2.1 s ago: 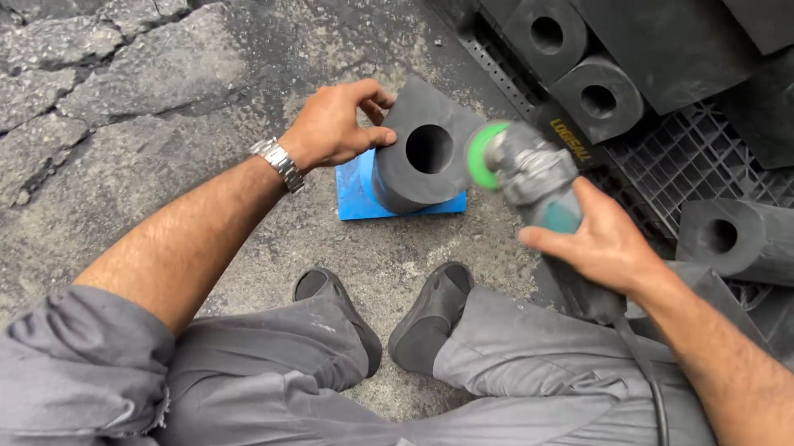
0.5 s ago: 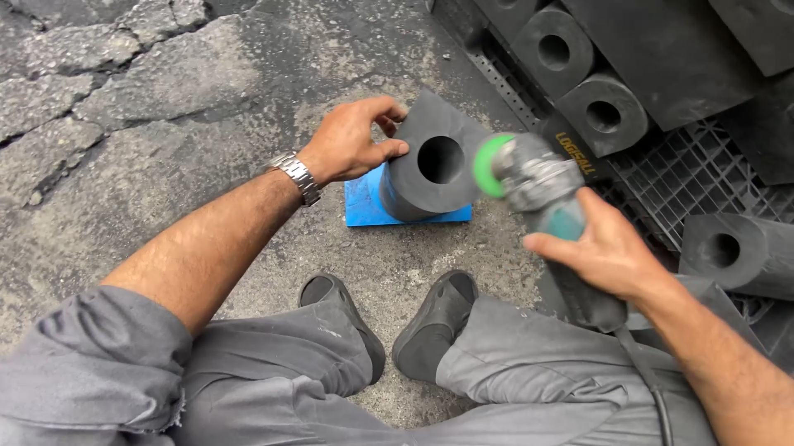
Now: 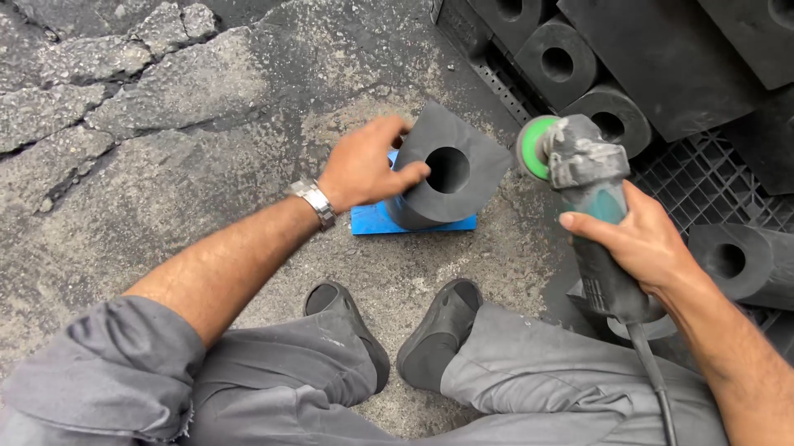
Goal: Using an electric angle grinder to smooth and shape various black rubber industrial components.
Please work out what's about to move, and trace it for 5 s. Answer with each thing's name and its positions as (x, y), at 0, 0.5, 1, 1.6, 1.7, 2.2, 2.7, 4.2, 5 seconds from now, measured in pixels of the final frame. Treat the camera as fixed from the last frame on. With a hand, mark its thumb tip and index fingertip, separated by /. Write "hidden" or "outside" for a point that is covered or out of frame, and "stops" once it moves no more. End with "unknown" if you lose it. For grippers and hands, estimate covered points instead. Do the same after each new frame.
angle grinder with green disc: (595, 204) (583, 230) (593, 230) (585, 237) (584, 234) (593, 236) (557, 245) (548, 269) (603, 237)
left hand: (420, 171)/(408, 139) (417, 157)/(421, 120) (420, 162)/(421, 120) (419, 153)/(422, 121) (420, 153)/(423, 120) (421, 151)/(422, 120) (412, 136)/(420, 119) (412, 134)/(421, 120) (425, 173)/(414, 131)
right hand: (565, 221)/(578, 197) (556, 253)/(564, 215) (565, 252)/(578, 222) (555, 262)/(567, 224) (556, 259)/(569, 221) (559, 255)/(575, 221) (534, 276)/(550, 236) (519, 303)/(539, 247) (574, 260)/(587, 231)

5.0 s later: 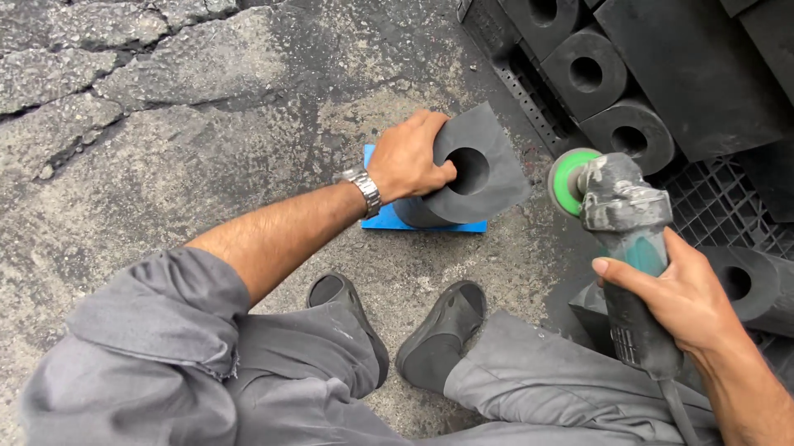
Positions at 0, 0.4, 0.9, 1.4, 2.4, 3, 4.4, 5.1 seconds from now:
angle grinder with green disc: (630, 245) (590, 266) (587, 245) (584, 239) (568, 236) (715, 220) (592, 281) (564, 285)
black rubber D-shaped block with hole: (465, 173) (449, 182) (453, 182) (453, 182) (452, 181) (472, 187) (465, 172) (344, 144)
left hand: (455, 167)/(448, 123) (452, 162)/(493, 133) (435, 150)/(454, 120) (437, 150)/(457, 118) (438, 145)/(455, 116) (453, 182)/(467, 143) (451, 230)/(463, 180) (269, 113)/(254, 145)
right hand: (600, 265)/(612, 238) (565, 289)/(579, 239) (557, 267)/(577, 229) (554, 263)/(569, 224) (534, 260)/(561, 228) (685, 239)/(698, 224) (578, 290)/(578, 276) (553, 294)/(551, 285)

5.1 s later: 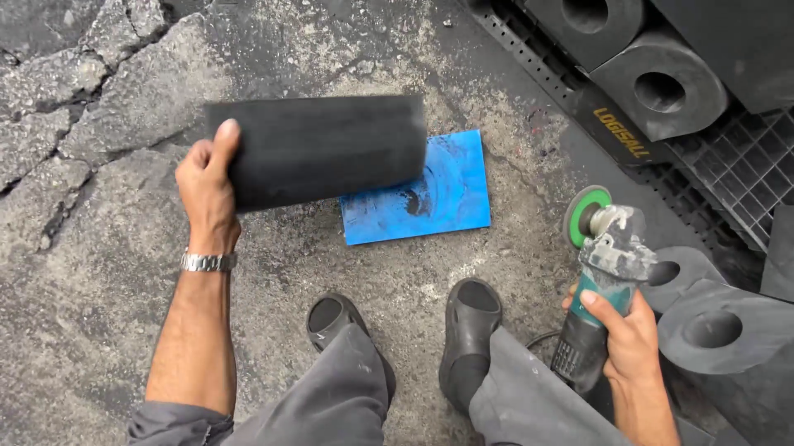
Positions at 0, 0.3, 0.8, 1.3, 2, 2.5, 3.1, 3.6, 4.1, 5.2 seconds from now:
angle grinder with green disc: (603, 282) (592, 280) (582, 288) (535, 280) (391, 242) (366, 236) (441, 218) (448, 208) (452, 209) (600, 251)
black rubber D-shaped block with hole: (320, 149) (313, 166) (316, 229) (412, 186) (408, 176) (416, 173) (402, 180) (406, 178) (408, 178) (447, 193)
left hand: (225, 141)/(225, 174) (260, 223)/(271, 217) (254, 274)/(263, 262) (359, 216)/(361, 206) (374, 245)/(357, 224) (369, 251)/(358, 224) (375, 250)/(357, 227) (376, 249)/(357, 228) (374, 250)/(357, 228) (270, 376)/(258, 368)
right hand: (587, 296)/(588, 280) (574, 291)/(578, 278) (563, 303)/(569, 282) (522, 303)/(525, 274) (375, 272)/(392, 221) (350, 261)/(367, 215) (422, 239)/(440, 217) (431, 229)/(445, 210) (436, 231)/(448, 205) (583, 266)/(586, 250)

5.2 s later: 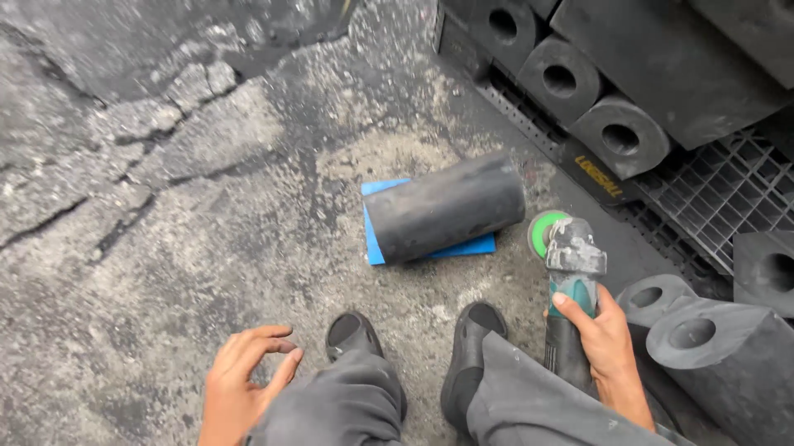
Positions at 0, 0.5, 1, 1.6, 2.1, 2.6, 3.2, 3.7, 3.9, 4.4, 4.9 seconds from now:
angle grinder with green disc: (572, 287) (566, 305) (568, 314) (572, 317) (562, 309) (493, 266) (517, 254) (559, 270) (556, 281) (565, 282) (603, 296)
black rubber D-shaped block with hole: (444, 207) (444, 207) (444, 207) (444, 207) (444, 207) (443, 223) (443, 224) (437, 221) stops
right hand: (558, 297)/(562, 288) (554, 316)/(557, 307) (555, 327)/(557, 318) (560, 329)/(560, 321) (548, 318)/(553, 305) (476, 283)/(491, 262) (504, 268)/(512, 253) (549, 281)/(550, 270) (546, 291)/(547, 279) (557, 292)/(555, 282) (596, 304)/(589, 292)

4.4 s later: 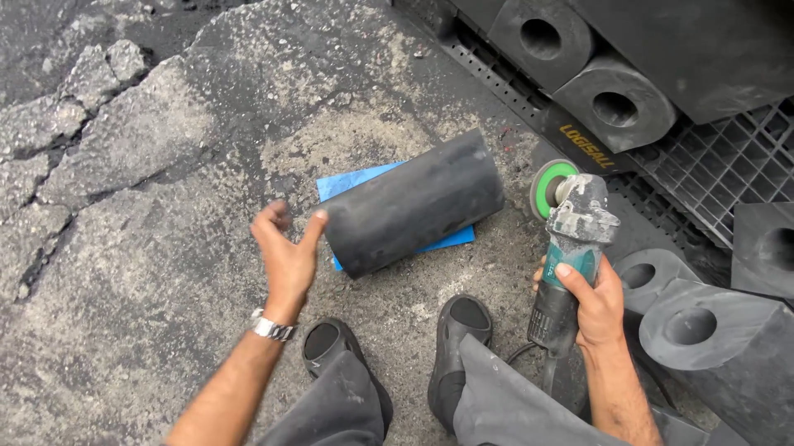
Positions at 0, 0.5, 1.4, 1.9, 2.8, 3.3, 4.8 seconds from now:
angle grinder with green disc: (571, 254) (614, 265) (608, 272) (616, 264) (589, 262) (614, 263) (564, 297)
black rubber D-shaped block with hole: (411, 203) (412, 187) (422, 159) (448, 189) (438, 185) (435, 173) (434, 173)
left hand: (330, 218)/(306, 212) (514, 202)/(515, 182) (431, 187)/(377, 157) (483, 267)/(457, 211) (417, 275)/(438, 203) (473, 241)/(441, 195) (350, 265)/(325, 243)
right hand: (561, 268)/(558, 253) (606, 275)/(597, 259) (605, 286)/(595, 266) (611, 280)/(604, 257) (583, 280)/(575, 259) (614, 287)/(594, 253) (544, 328)/(551, 292)

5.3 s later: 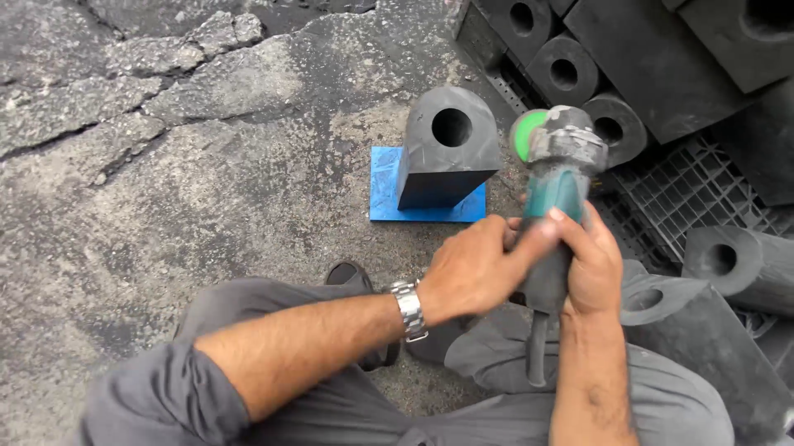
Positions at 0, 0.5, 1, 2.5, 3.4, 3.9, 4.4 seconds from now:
angle grinder with green disc: (556, 196) (535, 216) (512, 219) (488, 208) (462, 207) (474, 193) (509, 200)
left hand: (554, 230)/(503, 251) (514, 251)/(512, 266) (497, 251)/(503, 259) (477, 247)/(489, 261) (456, 245)/(473, 254) (457, 234)/(473, 247) (478, 233)/(490, 250)
right hand: (555, 214)/(543, 193) (530, 238)/(531, 215) (513, 240)/(521, 209) (485, 231)/(496, 197) (463, 227)/(474, 187) (468, 214)/(480, 178) (499, 218)/(512, 189)

